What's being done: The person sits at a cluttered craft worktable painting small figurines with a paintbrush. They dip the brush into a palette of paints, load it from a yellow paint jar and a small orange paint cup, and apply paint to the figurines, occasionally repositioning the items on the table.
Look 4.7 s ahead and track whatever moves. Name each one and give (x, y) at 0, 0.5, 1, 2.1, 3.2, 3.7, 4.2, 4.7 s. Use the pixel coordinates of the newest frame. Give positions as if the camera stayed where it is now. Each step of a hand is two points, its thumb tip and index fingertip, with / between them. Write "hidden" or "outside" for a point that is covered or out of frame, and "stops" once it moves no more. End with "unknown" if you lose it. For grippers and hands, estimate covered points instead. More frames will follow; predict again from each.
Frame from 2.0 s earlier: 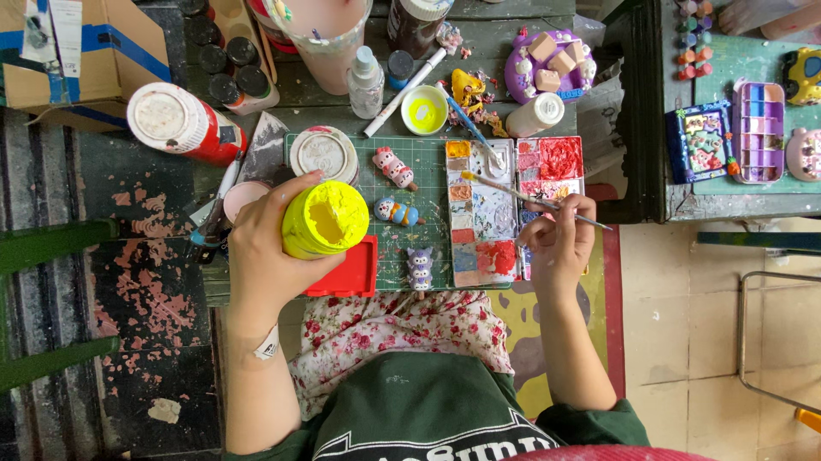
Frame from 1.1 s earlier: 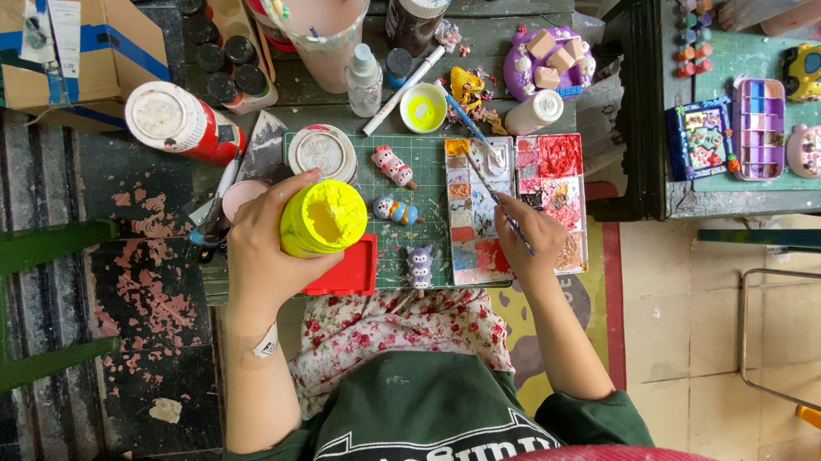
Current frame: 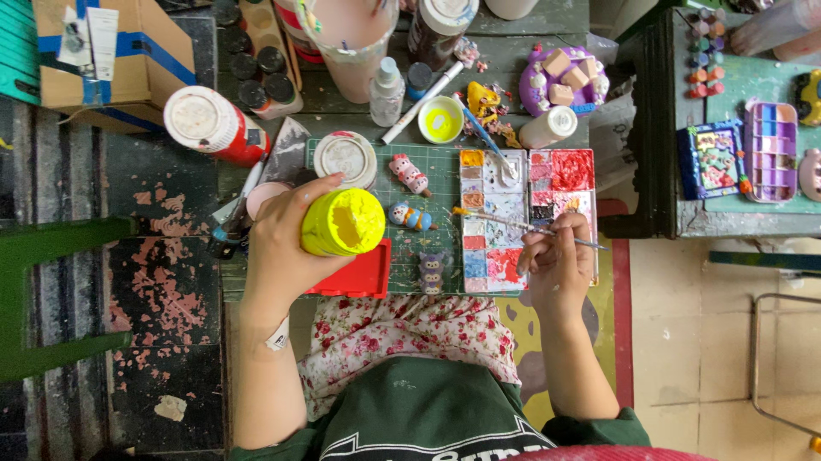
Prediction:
thin paintbrush with gray-blue handle: (529, 228) (432, 271) (398, 262) (500, 211) (542, 179) (535, 175) (526, 167) (526, 165)
left hand: (358, 245)/(336, 181) (344, 236)/(331, 184) (341, 233)/(331, 183) (341, 231)/(331, 185) (341, 236)/(331, 188) stops
right hand: (570, 228)/(562, 228) (434, 280)/(440, 274) (387, 266)/(385, 250) (542, 198)/(534, 196) (546, 180)/(546, 177) (541, 173)/(539, 171) (532, 162)/(529, 163) (534, 161)/(532, 163)

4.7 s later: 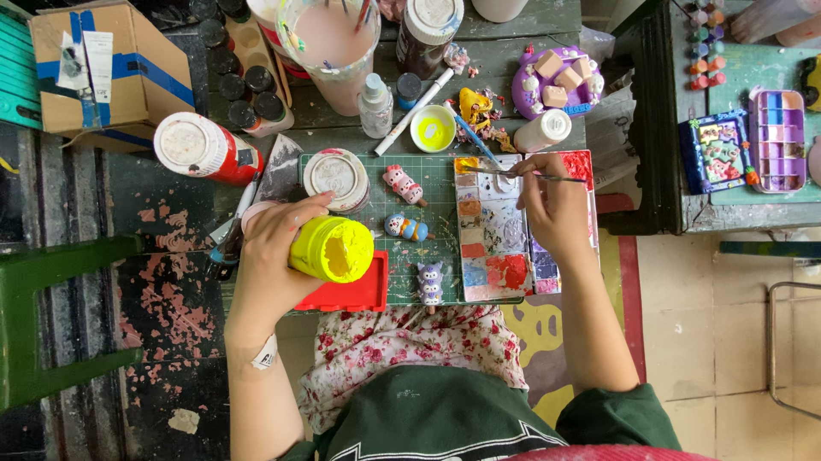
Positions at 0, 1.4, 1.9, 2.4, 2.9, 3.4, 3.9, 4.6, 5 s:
thin paintbrush with gray-blue handle: (522, 174) (539, 172) (535, 178) (530, 173) (526, 171) (526, 174) (537, 173) (544, 168) (550, 149)
right hand: (530, 170)/(528, 171) (546, 169)/(541, 169) (540, 173)/(537, 173) (538, 169)/(534, 169) (533, 164)/(527, 165) (532, 167)/(526, 168) (543, 168)/(539, 169) (550, 161)/(546, 164) (554, 143)/(552, 144)

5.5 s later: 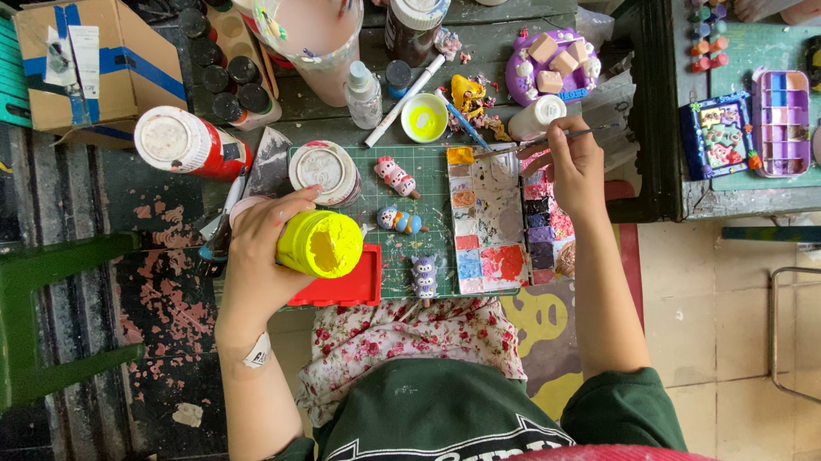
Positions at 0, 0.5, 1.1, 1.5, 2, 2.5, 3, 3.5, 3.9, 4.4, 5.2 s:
thin paintbrush with gray-blue handle: (546, 140) (542, 143) (533, 160) (535, 158) (532, 162) (532, 164) (535, 163) (524, 165) (538, 168) (543, 168) (526, 160)
right hand: (555, 128)/(547, 131) (549, 129)/(542, 134) (534, 153)/(529, 153) (541, 153)/(536, 154) (537, 158)/(530, 157) (536, 157)/(529, 156) (542, 158)/(536, 158) (532, 160)/(526, 160) (546, 163)/(540, 163) (549, 164)/(544, 162) (534, 154)/(527, 154)

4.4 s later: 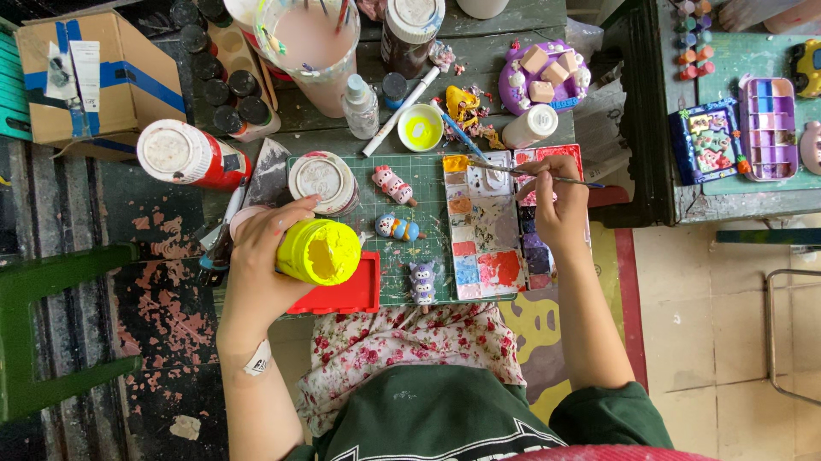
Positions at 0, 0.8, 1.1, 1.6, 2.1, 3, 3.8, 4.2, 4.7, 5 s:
thin paintbrush with gray-blue handle: (536, 175) (519, 167) (530, 168) (534, 161) (538, 168) (542, 164) (535, 160) (541, 160) (544, 159) (544, 151)
right hand: (542, 171)/(537, 169) (527, 162)/(521, 161) (533, 164)/(527, 164) (543, 156)/(540, 158) (547, 166)/(545, 166) (553, 161)/(549, 163) (551, 149)/(547, 151) (549, 153)/(548, 154) (563, 150)/(559, 150) (559, 134)/(553, 140)

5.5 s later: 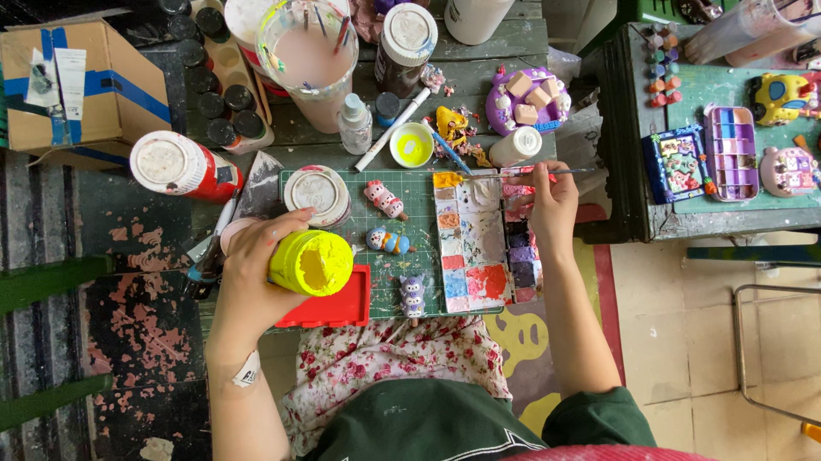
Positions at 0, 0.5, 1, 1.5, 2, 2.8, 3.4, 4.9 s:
thin paintbrush with gray-blue handle: (530, 174) (529, 181) (526, 184) (525, 181) (511, 174) (522, 183) (525, 188) (528, 182)
right hand: (540, 160)/(534, 167) (544, 173)/(540, 176) (545, 171)/(538, 174) (536, 170)/(531, 171) (529, 156)/(520, 164) (528, 176)/(527, 177) (535, 180)/(534, 179) (546, 171)/(538, 177)

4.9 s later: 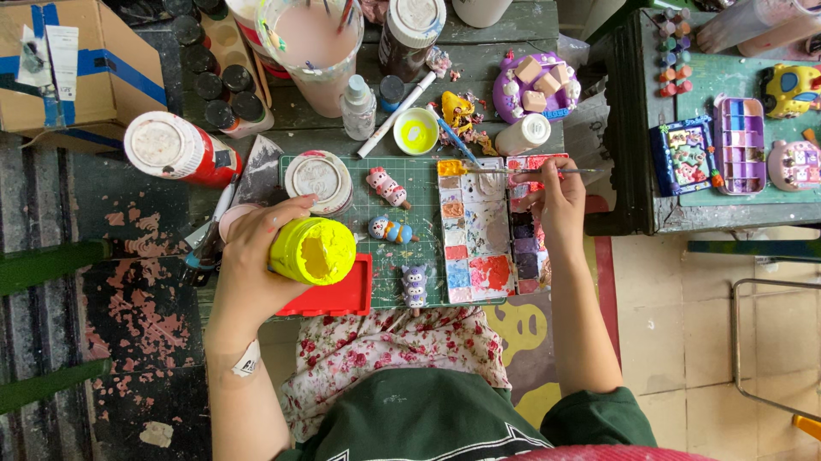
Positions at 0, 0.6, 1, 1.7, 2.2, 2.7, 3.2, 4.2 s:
thin paintbrush with gray-blue handle: (534, 170) (560, 172) (549, 196) (549, 202) (539, 197) (527, 242) (511, 249) (513, 251)
right hand: (552, 159)/(544, 166) (585, 165)/(575, 168) (572, 196)/(565, 198) (577, 202)/(565, 204) (561, 193)/(552, 196) (531, 235)/(537, 236) (511, 246)/(522, 250) (512, 256)/(521, 252)

